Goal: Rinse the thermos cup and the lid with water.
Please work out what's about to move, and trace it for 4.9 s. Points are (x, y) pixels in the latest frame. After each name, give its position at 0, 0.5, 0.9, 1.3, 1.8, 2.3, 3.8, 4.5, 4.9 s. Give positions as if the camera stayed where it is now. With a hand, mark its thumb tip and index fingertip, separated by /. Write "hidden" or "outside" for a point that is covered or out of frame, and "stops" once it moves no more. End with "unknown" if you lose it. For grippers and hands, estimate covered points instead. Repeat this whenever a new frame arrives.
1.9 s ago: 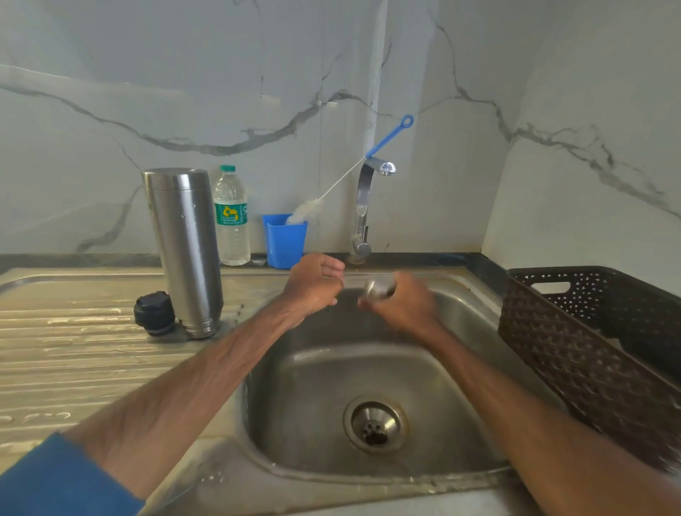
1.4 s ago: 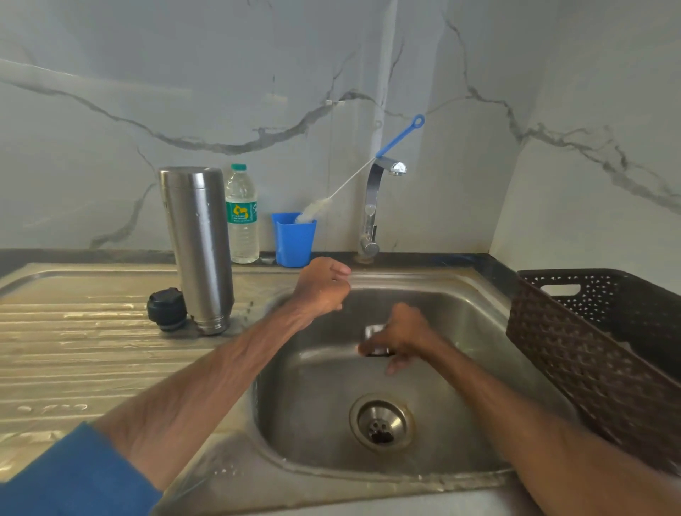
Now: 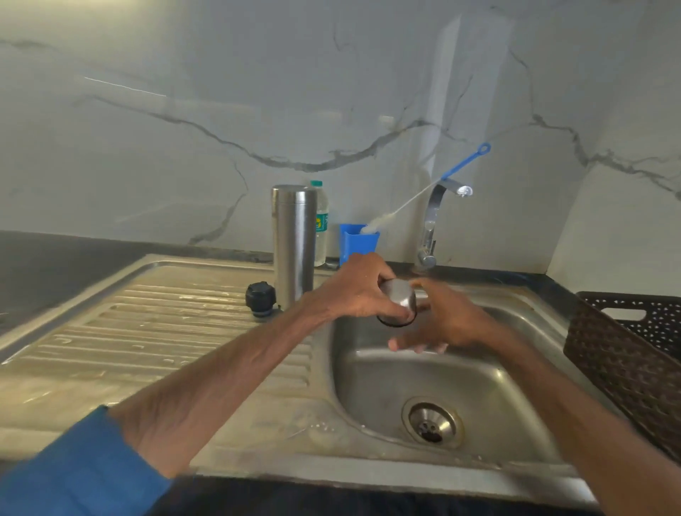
small steel thermos cup lid: (397, 302) (252, 311) (213, 291) (216, 297) (216, 299) (222, 298) stops
steel Milton thermos bottle: (294, 247) (294, 247) (294, 247) (294, 247) (294, 247) (294, 253) (426, 275) (414, 281) (450, 274)
left hand: (409, 315)/(390, 302) (269, 320)/(263, 285) (230, 294)/(212, 280) (227, 302)/(208, 295) (233, 304)/(221, 271) (317, 267)/(279, 231) (421, 256)/(423, 288) (437, 268)/(420, 274) (444, 265)/(438, 277)
right hand: (390, 347)/(401, 299) (332, 328)/(336, 328) (345, 325)/(340, 325) (345, 327)/(340, 326) (344, 329)/(339, 328) (351, 325)/(346, 329) (435, 315)/(443, 271) (433, 277)/(423, 284) (467, 268)/(433, 285)

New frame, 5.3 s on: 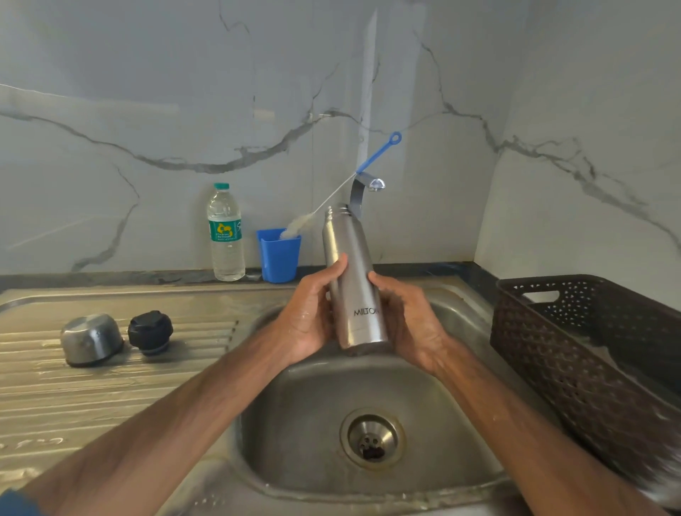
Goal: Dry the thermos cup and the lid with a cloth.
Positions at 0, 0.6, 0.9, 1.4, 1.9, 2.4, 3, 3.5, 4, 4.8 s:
steel Milton thermos bottle: (353, 280) (381, 291) (384, 298) (385, 302) (374, 303) (334, 304) (332, 313) (271, 279) (291, 287) (292, 284)
red checkered cloth: hidden hidden hidden hidden (526, 217) (411, 265) (384, 277) (296, 315) (297, 303) (293, 321)
left hand: (353, 263)/(364, 277) (384, 271)/(398, 282) (390, 279)/(398, 289) (389, 283)/(401, 293) (376, 277)/(388, 291) (346, 283)/(357, 298) (320, 283)/(339, 307) (252, 249)/(287, 278) (270, 258)/(311, 282) (276, 258)/(313, 286)
right hand: (367, 276)/(349, 287) (438, 274)/(433, 280) (555, 296)/(556, 298) (565, 347)/(588, 344) (533, 204)/(548, 212) (406, 268)/(413, 261) (386, 274)/(390, 255) (326, 351)/(279, 294) (308, 332)/(286, 283) (317, 338)/(279, 322)

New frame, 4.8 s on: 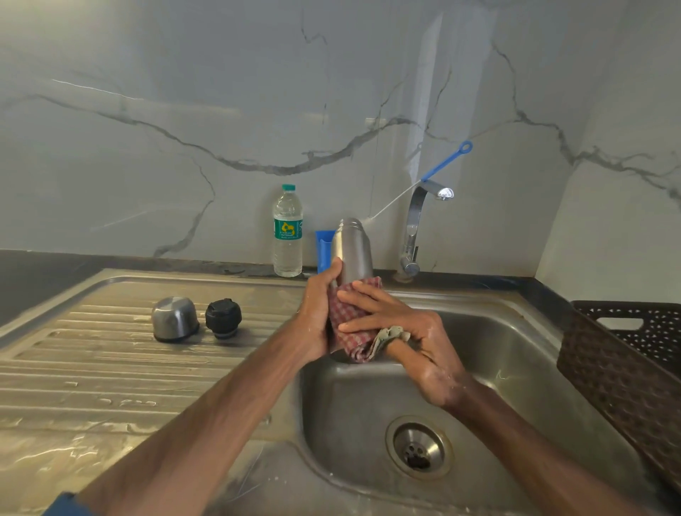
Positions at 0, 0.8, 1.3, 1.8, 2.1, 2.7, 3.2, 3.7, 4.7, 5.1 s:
steel Milton thermos bottle: (352, 285) (402, 321) (396, 324) (387, 318) (373, 309) (354, 296) (362, 302) (377, 310) (381, 318) (377, 316)
red checkered cloth: (360, 321) (433, 266) (426, 276) (412, 271) (395, 286) (380, 298) (381, 305) (399, 289) (416, 273) (410, 274)
left hand: (343, 259)/(375, 289) (395, 281)/(415, 318) (391, 282)/(411, 318) (384, 268)/(415, 312) (368, 262)/(402, 295) (333, 263)/(376, 285) (343, 262)/(383, 291) (366, 263)/(390, 294) (372, 264)/(394, 304) (383, 270)/(397, 301)
right hand: (382, 341)/(347, 321) (446, 287)/(424, 264) (440, 297)/(417, 275) (429, 287)/(406, 271) (414, 302)/(391, 283) (393, 308)/(373, 294) (404, 316)/(377, 300) (422, 306)/(395, 287) (430, 285)/(414, 268) (416, 291)/(407, 271)

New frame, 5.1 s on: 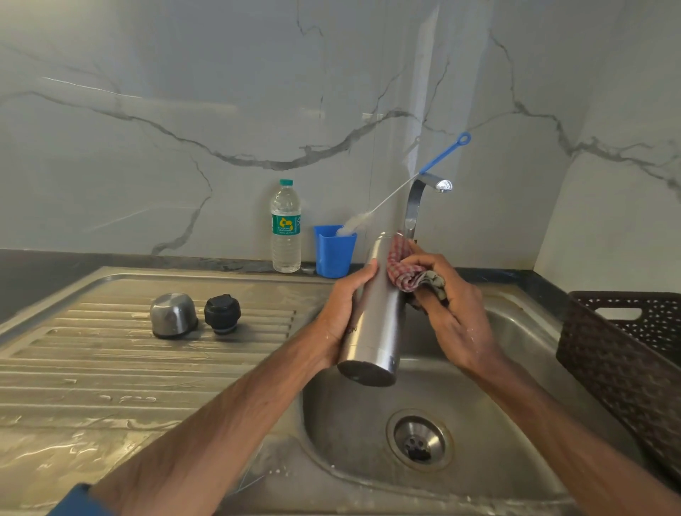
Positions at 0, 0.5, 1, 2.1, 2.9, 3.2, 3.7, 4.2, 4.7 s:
steel Milton thermos bottle: (377, 310) (348, 289) (334, 292) (386, 317) (383, 323) (384, 326) (382, 319) (343, 289) (357, 296)
red checkered cloth: (409, 267) (366, 299) (358, 310) (413, 276) (412, 281) (417, 279) (408, 285) (365, 319) (376, 305)
left hand: (382, 263)/(396, 294) (334, 253)/(368, 279) (322, 264)/(359, 280) (389, 275)/(412, 298) (384, 266)/(407, 304) (389, 268)/(409, 295) (381, 277)/(392, 305) (327, 262)/(363, 291) (352, 255)/(387, 285)
right hand: (416, 284)/(406, 263) (379, 320)/(361, 289) (390, 335)/(352, 288) (432, 305)/(413, 253) (433, 311)/(410, 265) (441, 307)/(416, 259) (428, 314)/(406, 266) (399, 340)/(363, 301) (404, 326)/(374, 282)

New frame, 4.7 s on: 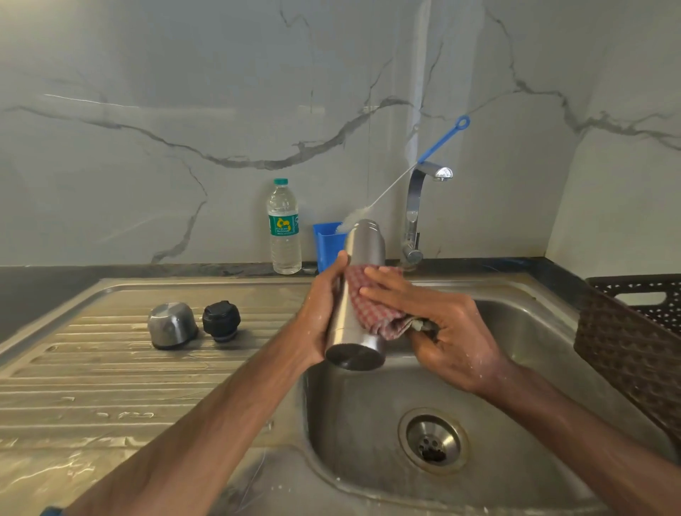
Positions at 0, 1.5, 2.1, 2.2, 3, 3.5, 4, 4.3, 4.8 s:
steel Milton thermos bottle: (359, 296) (361, 305) (339, 286) (345, 290) (364, 294) (388, 312) (399, 315) (367, 311) (340, 291)
red checkered cloth: (378, 304) (387, 292) (357, 318) (370, 306) (391, 281) (421, 261) (428, 265) (383, 300) (367, 316)
left hand: (350, 253)/(389, 282) (370, 263)/(388, 279) (332, 248)/(375, 274) (344, 250)/(381, 276) (362, 258)/(388, 269) (387, 274)/(411, 293) (387, 284)/(405, 304) (360, 261)/(387, 288) (335, 254)/(371, 282)
right hand: (409, 325)/(373, 281) (409, 326)/(380, 268) (411, 341)/(352, 300) (407, 331)/(366, 283) (415, 312)/(388, 262) (446, 294)/(426, 238) (453, 298)/(430, 243) (409, 325)/(378, 274) (398, 338)/(362, 293)

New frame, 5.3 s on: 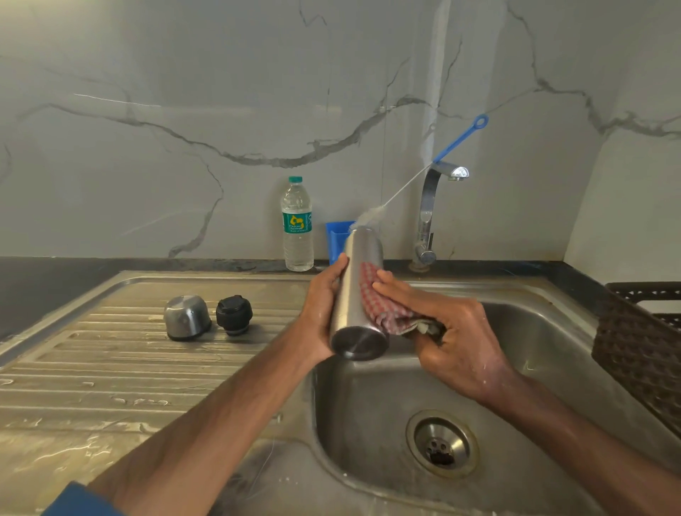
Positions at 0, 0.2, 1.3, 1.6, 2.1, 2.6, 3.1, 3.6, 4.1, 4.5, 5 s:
steel Milton thermos bottle: (360, 295) (379, 305) (399, 322) (393, 319) (379, 302) (367, 290) (378, 288) (395, 305) (415, 321) stops
red checkered cloth: (388, 303) (404, 293) (440, 268) (434, 273) (403, 298) (392, 319) (401, 307) (419, 291) (461, 270) (462, 265) (456, 265)
left hand: (355, 255)/(385, 279) (377, 262)/(407, 285) (415, 286)/(422, 312) (405, 283)/(409, 305) (386, 268)/(404, 290) (364, 258)/(393, 283) (377, 256)/(401, 281) (398, 269)/(420, 289) (431, 283)/(445, 306) (419, 278)/(442, 298) (421, 280)/(447, 302)
right hand: (405, 325)/(386, 276) (421, 321)/(399, 270) (465, 302)/(441, 247) (453, 306)/(433, 253) (421, 326)/(399, 275) (421, 337)/(391, 297) (421, 324)/(402, 284) (439, 314)/(416, 271) (478, 297)/(463, 250) (479, 294)/(464, 248) (476, 296)/(459, 250)

